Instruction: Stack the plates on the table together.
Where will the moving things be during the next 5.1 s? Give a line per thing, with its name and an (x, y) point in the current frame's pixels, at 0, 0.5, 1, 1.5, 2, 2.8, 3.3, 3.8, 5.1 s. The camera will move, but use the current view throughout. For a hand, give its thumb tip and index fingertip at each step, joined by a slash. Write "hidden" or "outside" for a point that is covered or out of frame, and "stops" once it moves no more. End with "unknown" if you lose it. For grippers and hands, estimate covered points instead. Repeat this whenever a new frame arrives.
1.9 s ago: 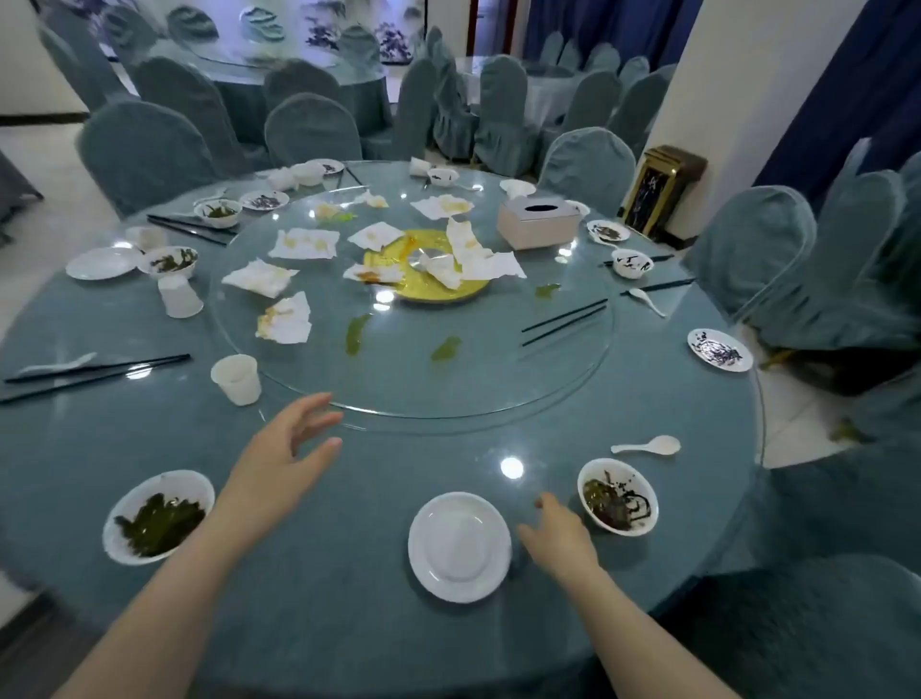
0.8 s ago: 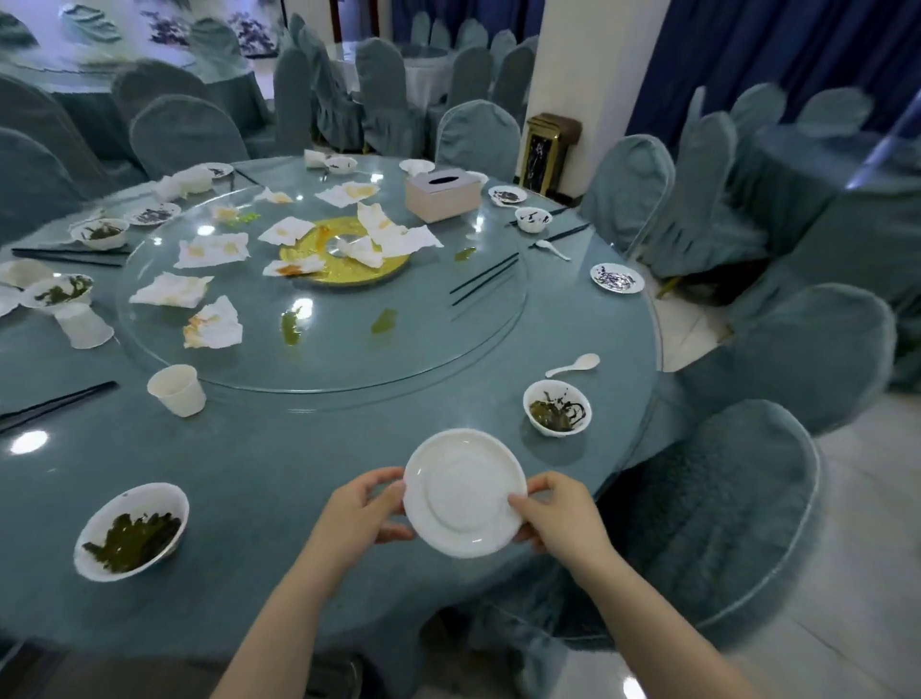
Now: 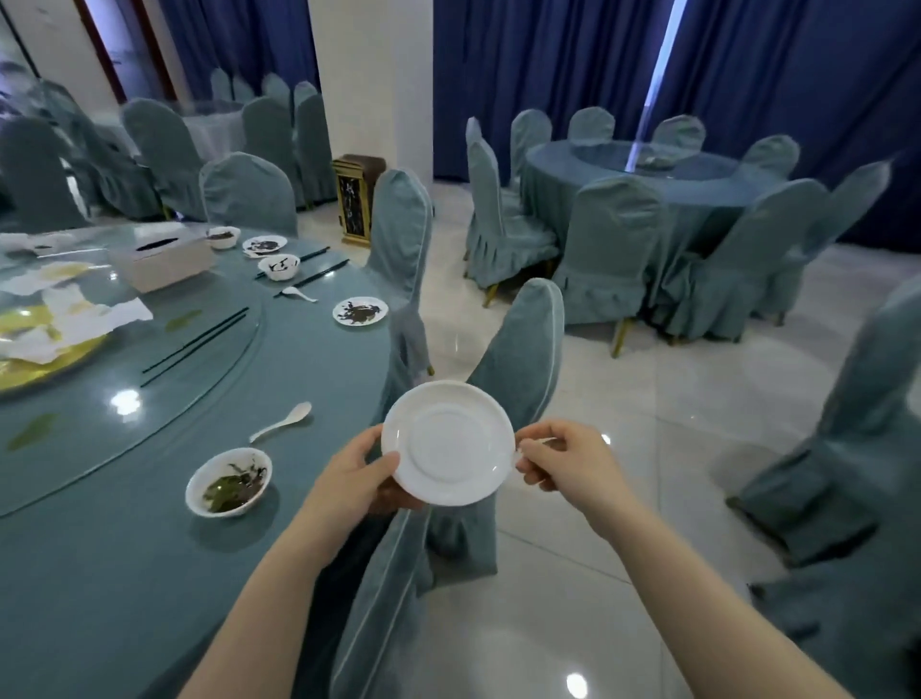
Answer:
clean white plate: (448, 442) (419, 341) (334, 348) (304, 381) (315, 382) (441, 361) (541, 295) hidden hidden
white plate with dark sauce and green scraps: (360, 310) (360, 310) (360, 310) (360, 310) (369, 331) (487, 314) (571, 288) (609, 249) (439, 211)
left hand: (397, 456)/(406, 429) (388, 354)/(384, 338) (312, 354)/(309, 346) (298, 380)/(292, 375) (310, 383)/(302, 374) (436, 371)/(428, 354) (550, 293)/(543, 282) (598, 250)/(600, 240) (442, 212)/(438, 204)
right hand: (528, 446)/(515, 445) (512, 346)/(506, 349) (419, 323)/(416, 325) (378, 315)/(386, 324) (397, 334)/(396, 336) (524, 311)/(522, 314) (602, 286)/(605, 289) (634, 255)/(629, 244) (474, 195)/(470, 196)

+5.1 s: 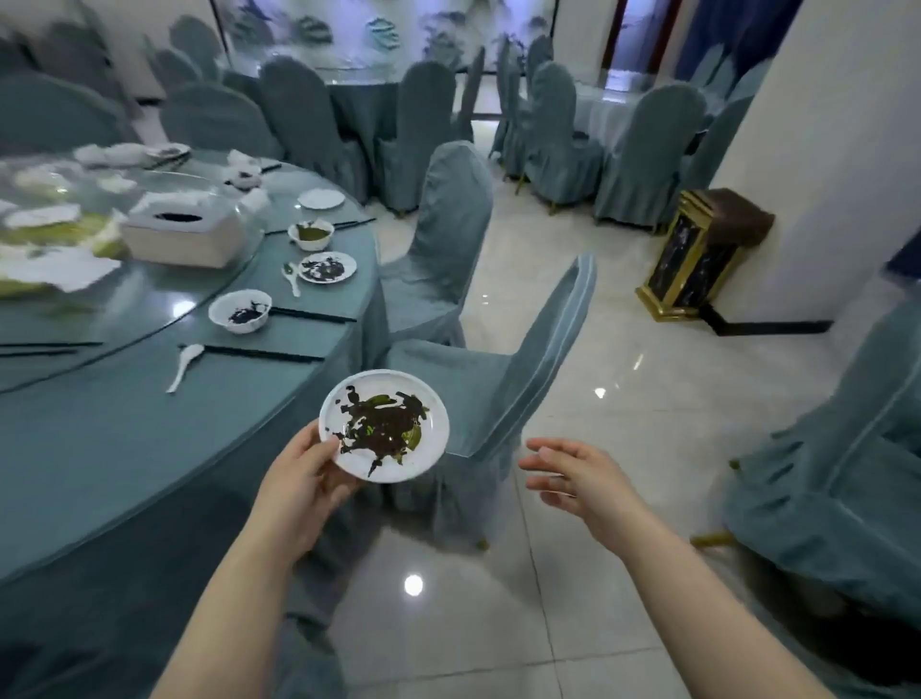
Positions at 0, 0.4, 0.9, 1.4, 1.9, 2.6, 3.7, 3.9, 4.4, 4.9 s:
white plate with dark sauce and green scraps: (383, 425) (316, 376) (238, 304) (199, 268) (195, 269) (259, 298) hidden hidden hidden hidden
white plate with a ring of dark sauce: (327, 268) (327, 268) (327, 268) (327, 268) (331, 270) (341, 271) (634, 250) (669, 246) (647, 192) (581, 148)
left hand: (336, 442)/(349, 419) (274, 398)/(280, 376) (207, 327)/(208, 308) (169, 286)/(166, 274) (170, 286)/(164, 282) (230, 315)/(228, 302) (610, 250)/(612, 243) (648, 243)/(648, 236) (627, 194)/(631, 187) (569, 148)/(574, 140)
right hand: (538, 451)/(527, 446) (448, 369)/(439, 368) (389, 315)/(385, 315) (344, 284)/(346, 288) (348, 283)/(350, 289) (366, 280)/(372, 284) (669, 257)/(663, 248) (709, 258)/(702, 253) (713, 206)/(704, 205) (640, 159)/(633, 158)

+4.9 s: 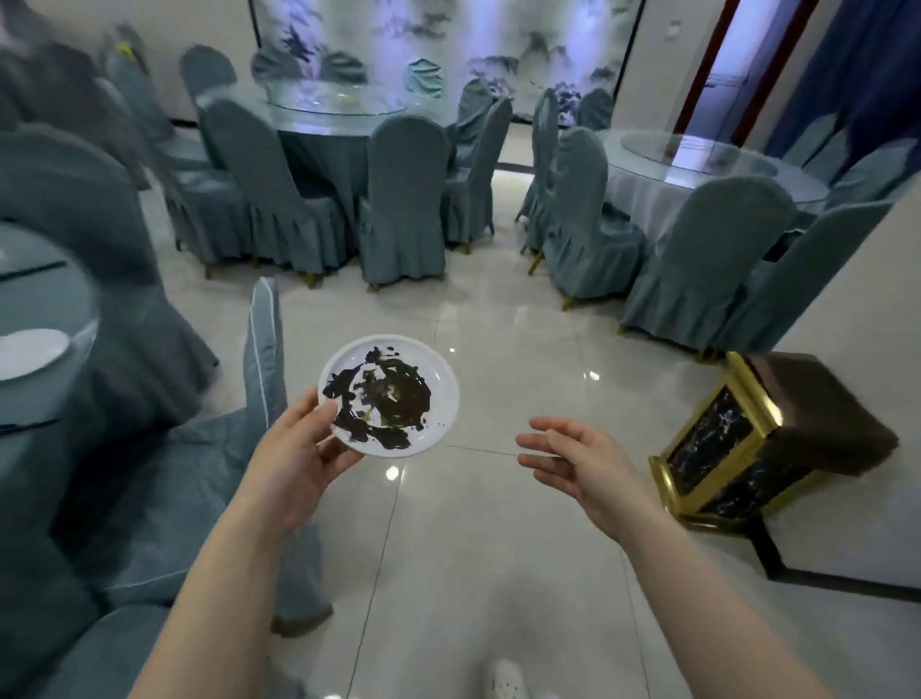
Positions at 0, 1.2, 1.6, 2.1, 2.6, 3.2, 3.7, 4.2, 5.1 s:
white plate with a ring of dark sauce: (389, 395) (81, 293) (13, 304) (10, 325) (30, 336) (86, 302) (153, 266) hidden hidden
clean white plate: (29, 353) (29, 353) (29, 353) (26, 355) (17, 354) (79, 283) (131, 253) (198, 202) (82, 186)
left hand: (338, 404)/(350, 387) (41, 315)/(37, 296) outside (1, 357)/outside (28, 368)/(5, 367) (82, 309)/(62, 303) (131, 252)/(113, 248) (192, 200)/(184, 195) (76, 181)/(69, 176)
right hand: (545, 432)/(531, 423) (208, 245)/(162, 226) (95, 263)/(69, 257) (68, 340)/(74, 341) (65, 339)/(66, 337) (129, 259)/(131, 257) (181, 231)/(152, 225) (228, 186)/(214, 182) (170, 169)/(165, 172)

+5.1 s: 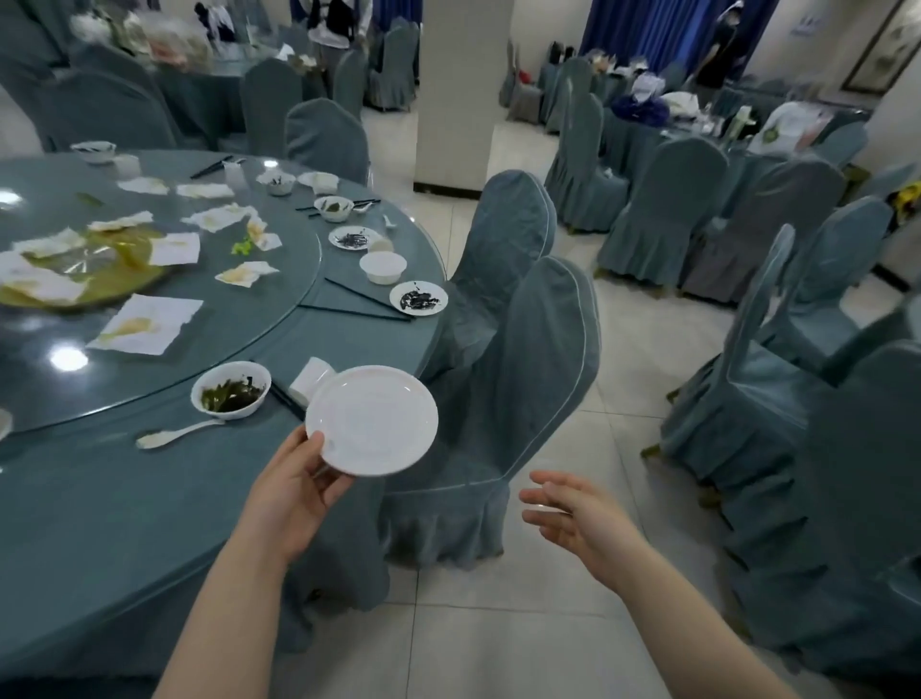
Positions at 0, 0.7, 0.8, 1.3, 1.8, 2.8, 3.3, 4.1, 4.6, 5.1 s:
clean white plate: (371, 419) (352, 300) (353, 302) (357, 304) (362, 304) hidden hidden hidden hidden hidden
white plate with dark sauce blotches: (419, 298) (419, 298) (419, 298) (419, 303) (436, 297) (477, 351) (670, 316) (687, 252) (591, 191) (506, 183)
left hand: (323, 431)/(333, 414) (324, 308)/(324, 294) (326, 308)/(323, 295) (339, 311)/(338, 300) (341, 313)/(341, 303) (452, 353)/(449, 338) (650, 319)/(646, 303) (670, 254)/(668, 245) (588, 192)/(587, 181) (519, 182)/(509, 176)
right hand: (542, 484)/(531, 479) (462, 329)/(459, 327) (455, 320)/(454, 317) (438, 309)/(444, 321) (460, 310)/(455, 309) (520, 360)/(509, 351) (707, 332)/(705, 319) (728, 262)/(723, 258) (650, 190)/(643, 189) (543, 181)/(537, 181)

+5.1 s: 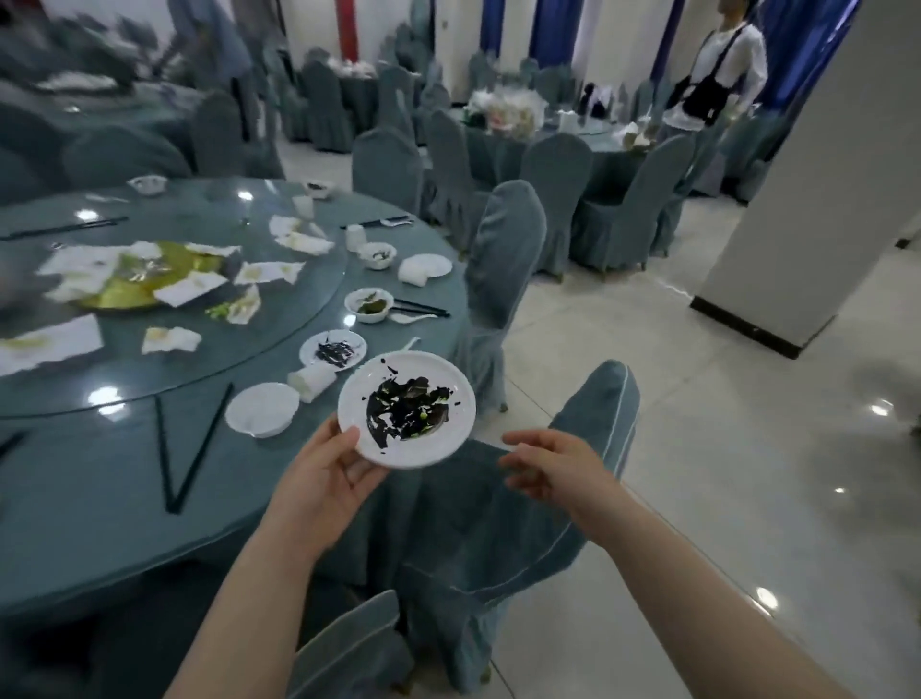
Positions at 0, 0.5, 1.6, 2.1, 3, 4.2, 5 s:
white plate with dark sauce blotches: (406, 408) (260, 361) (197, 382) (261, 348) (535, 349) hidden hidden
white plate with brown sauce streaks: (332, 350) (332, 350) (340, 341) (354, 294) (578, 322) (609, 263) (512, 246)
left hand: (364, 431)/(370, 405) (218, 385)/(224, 363) (166, 409)/(160, 392) (226, 373)/(220, 354) (538, 342)/(535, 323) (594, 275)/(585, 269) (518, 253)/(507, 250)
right hand: (516, 446)/(502, 440) (405, 390)/(396, 387) (355, 353)/(354, 357) (384, 309)/(388, 314) (615, 348)/(611, 335) (663, 267)/(654, 270) (552, 242)/(547, 245)

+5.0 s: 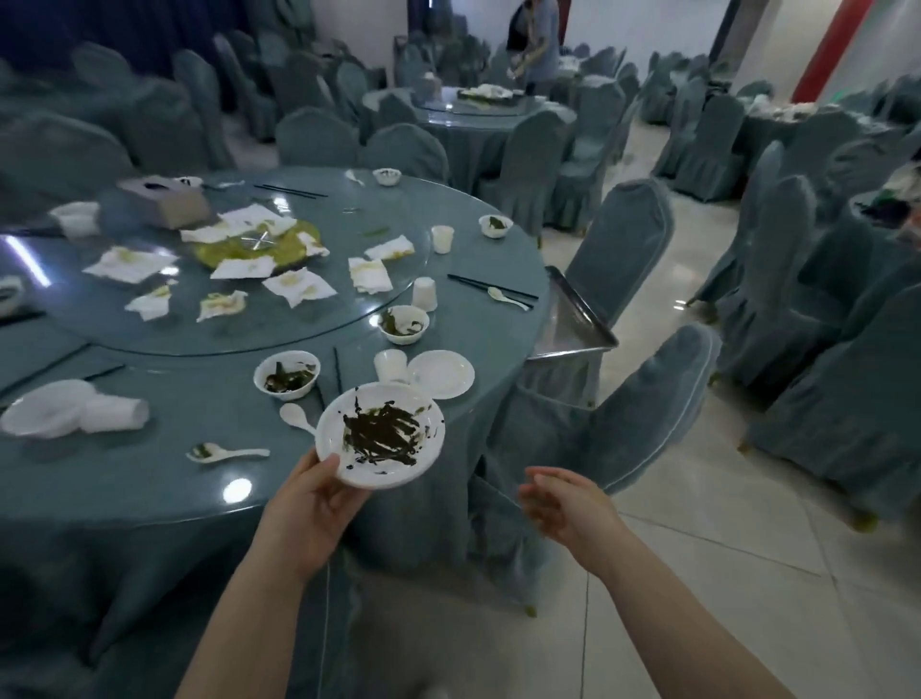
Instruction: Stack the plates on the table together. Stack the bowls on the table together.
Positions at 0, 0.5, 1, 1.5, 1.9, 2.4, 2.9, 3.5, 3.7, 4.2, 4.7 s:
white plate with brown sauce streaks: (380, 434) (406, 344) (426, 351) (452, 364) (444, 365) (430, 371) stops
white bowl with greens and dark sauce: (286, 375) (286, 375) (286, 375) (286, 375) (286, 375) (286, 375) (286, 375) (291, 369) (296, 364) (308, 368) hidden
white bowl with green smears: (403, 323) (403, 323) (403, 323) (403, 323) (403, 323) (403, 323) (404, 321) (353, 317) (337, 316) (306, 344) (278, 451)
left hand: (340, 455)/(349, 434) (378, 361)/(379, 345) (404, 358)/(398, 347) (433, 366)/(431, 355) (393, 375)/(394, 372) (390, 380)/(390, 379) (285, 376)/(285, 370) (268, 386)/(273, 382) (269, 380)/(276, 372) (276, 365)/(272, 348) (244, 471)/(246, 448)
right hand: (534, 478)/(525, 475) (497, 369)/(491, 369) (470, 352)/(467, 358) (475, 372)/(474, 367) (463, 359)/(464, 362) (460, 358)/(455, 361) (419, 327)/(422, 334) (374, 317)/(370, 315) (361, 316)/(356, 311) (330, 329)/(316, 321) (295, 431)/(278, 431)

